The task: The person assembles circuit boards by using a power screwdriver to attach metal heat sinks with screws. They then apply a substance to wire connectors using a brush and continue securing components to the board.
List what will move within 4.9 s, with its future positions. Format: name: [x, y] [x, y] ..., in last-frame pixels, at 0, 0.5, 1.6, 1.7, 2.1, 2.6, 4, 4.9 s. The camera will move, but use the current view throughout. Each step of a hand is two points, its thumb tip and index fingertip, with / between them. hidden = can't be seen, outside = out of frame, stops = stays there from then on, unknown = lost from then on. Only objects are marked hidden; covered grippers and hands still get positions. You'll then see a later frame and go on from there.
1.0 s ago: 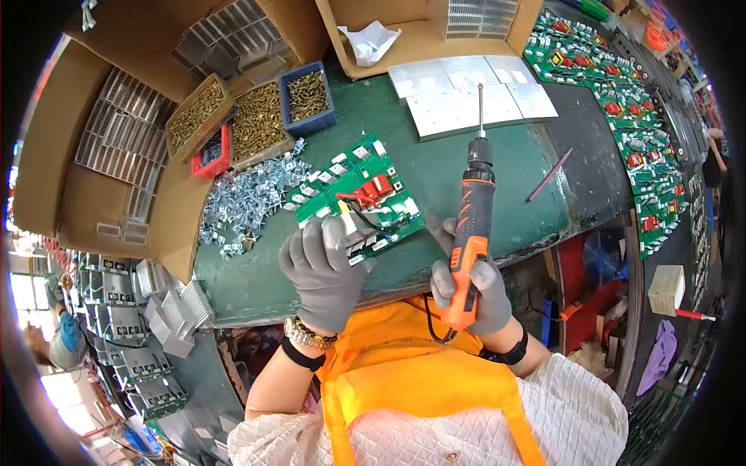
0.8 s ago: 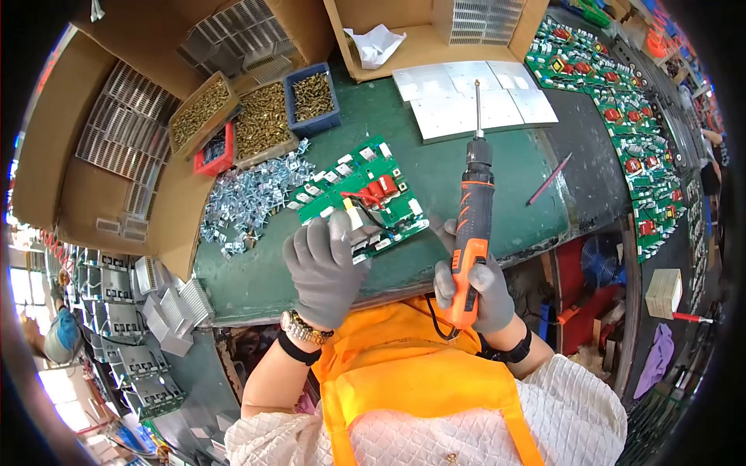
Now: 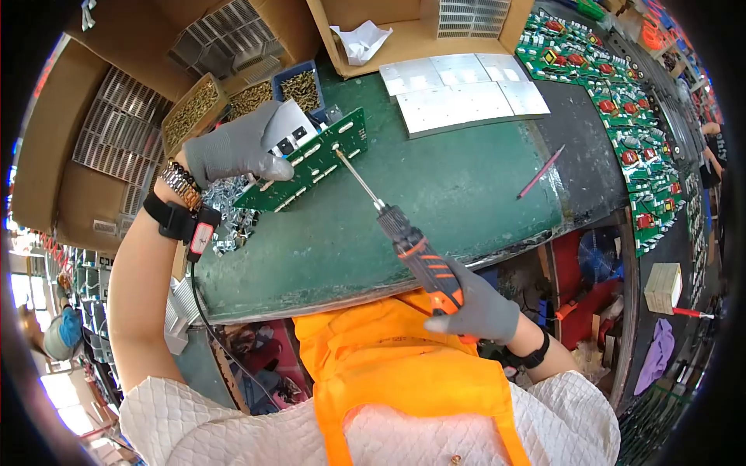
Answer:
orange and black power screwdriver: [417, 256] [406, 249] [452, 228] [452, 188] [423, 172] [405, 168] [386, 161] [413, 310]
green circuit board with metal heat sink: [301, 157] [299, 157] [327, 187] [342, 198] [330, 215] [330, 215] [330, 215] [326, 195]
left hand: [291, 170]/[289, 124] [285, 172]/[286, 121] [316, 213]/[311, 146] [333, 233]/[323, 147] [266, 131]/[266, 115] [257, 133]/[257, 123] [254, 32]/[270, 42] [318, 201]/[331, 166]
right hand: [429, 327]/[429, 268] [418, 315]/[415, 261] [438, 320]/[438, 242] [431, 287]/[438, 206] [400, 266]/[409, 186] [400, 254]/[414, 172] [411, 260]/[406, 170] [419, 386]/[425, 308]

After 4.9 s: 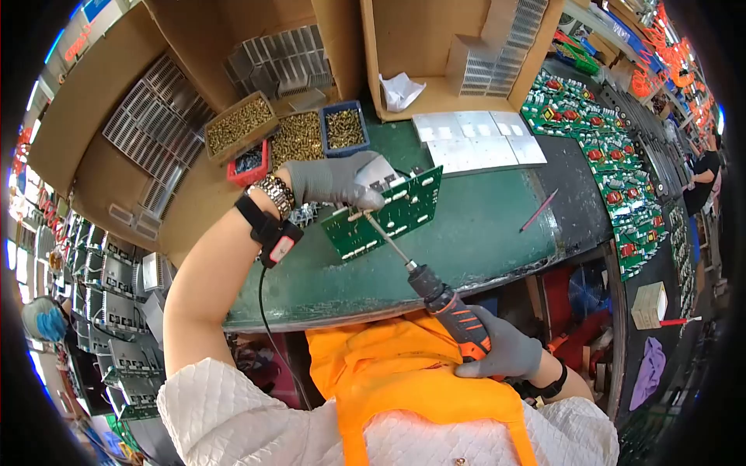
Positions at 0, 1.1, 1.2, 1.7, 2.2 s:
orange and black power screwdriver: [448, 308] [405, 328] [405, 329] [405, 333] [403, 336]
small brass screw: [366, 213] [353, 231] stops
right hand: [456, 372]/[455, 309] [409, 395]/[410, 355] [409, 395]/[409, 358] [409, 397]/[404, 362] [402, 398]/[404, 360]

